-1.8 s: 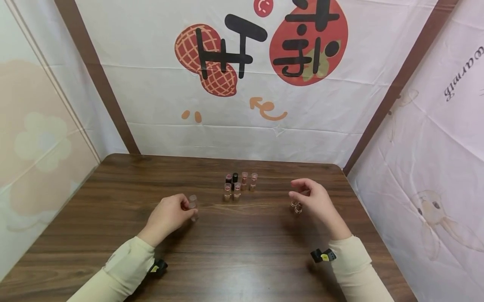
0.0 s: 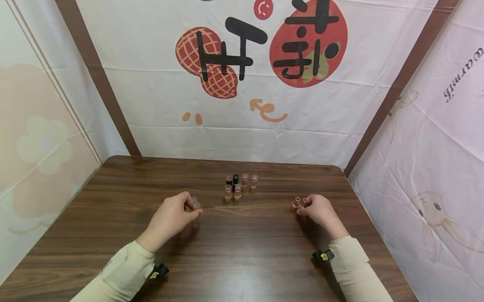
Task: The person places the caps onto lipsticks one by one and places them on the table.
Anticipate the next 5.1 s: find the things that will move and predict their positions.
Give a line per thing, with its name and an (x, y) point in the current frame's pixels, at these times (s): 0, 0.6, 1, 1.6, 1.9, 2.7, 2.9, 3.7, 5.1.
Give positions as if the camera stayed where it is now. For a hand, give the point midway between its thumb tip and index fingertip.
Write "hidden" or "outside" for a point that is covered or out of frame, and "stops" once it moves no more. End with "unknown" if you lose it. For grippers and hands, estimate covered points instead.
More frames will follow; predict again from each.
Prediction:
clear lipstick cap: (197, 206) (198, 202) (203, 200) (212, 202) (220, 209) (229, 221) (230, 223) (232, 224) (247, 203)
gold lipstick tube: (305, 202) (305, 189) (292, 186) (263, 204) (249, 217) (234, 236) (235, 235) (234, 233) (246, 209)
left hand: (187, 210) (189, 207) (195, 204) (206, 206) (213, 213) (222, 224) (222, 226) (224, 228) (220, 219)
right hand: (292, 209) (292, 195) (279, 192) (250, 211) (238, 224) (221, 239) (222, 239) (220, 238) (233, 215)

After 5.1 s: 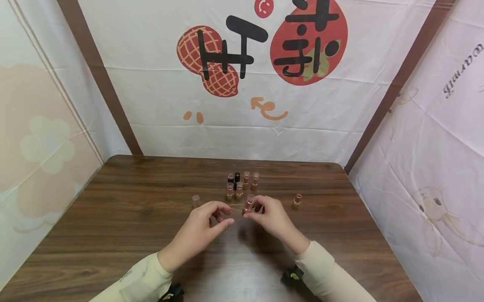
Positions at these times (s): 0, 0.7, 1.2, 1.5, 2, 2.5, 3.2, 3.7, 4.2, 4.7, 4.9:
clear lipstick cap: (250, 200) (248, 188) stops
gold lipstick tube: (248, 206) (247, 194) stops
left hand: (223, 217) (219, 214) (218, 213) (214, 210) (211, 208) (208, 207) (205, 205) (194, 199) (186, 196) (189, 200) (188, 201)
right hand: (235, 213) (236, 195) (236, 196) (237, 198) (242, 192) (251, 202) (258, 205) (263, 199) (269, 196) (275, 192) (278, 190)

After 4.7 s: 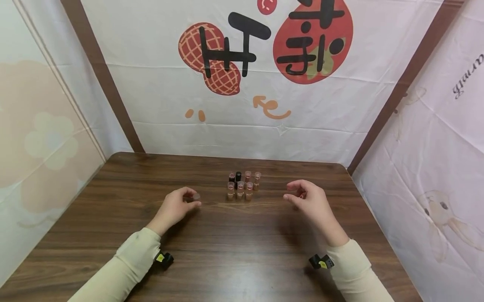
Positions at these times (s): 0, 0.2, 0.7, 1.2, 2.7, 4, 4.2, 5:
clear lipstick cap: (196, 199) (196, 199) (198, 202) (205, 203) (211, 206) (217, 204) (220, 205) (231, 220)
gold lipstick tube: (298, 201) (298, 201) (298, 201) (298, 201) (297, 199) (249, 219) (244, 222) (237, 231)
left hand: (189, 199) (189, 200) (190, 199) (199, 205) (205, 211) (213, 207) (216, 207) (227, 222)
right hand: (276, 192) (279, 190) (287, 189) (289, 196) (286, 204) (239, 226) (235, 229) (226, 236)

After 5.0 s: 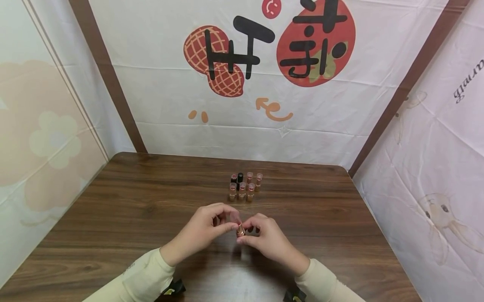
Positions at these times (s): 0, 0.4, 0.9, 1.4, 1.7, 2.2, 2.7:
clear lipstick cap: (235, 219) (237, 222) (237, 224) (238, 223) (241, 225) (261, 205) (266, 193)
gold lipstick tube: (240, 231) (240, 231) (238, 232) (239, 232) (242, 231) (259, 211) (264, 199)
right hand: (228, 236) (227, 236) (225, 238) (226, 235) (231, 234) (245, 214) (252, 202)

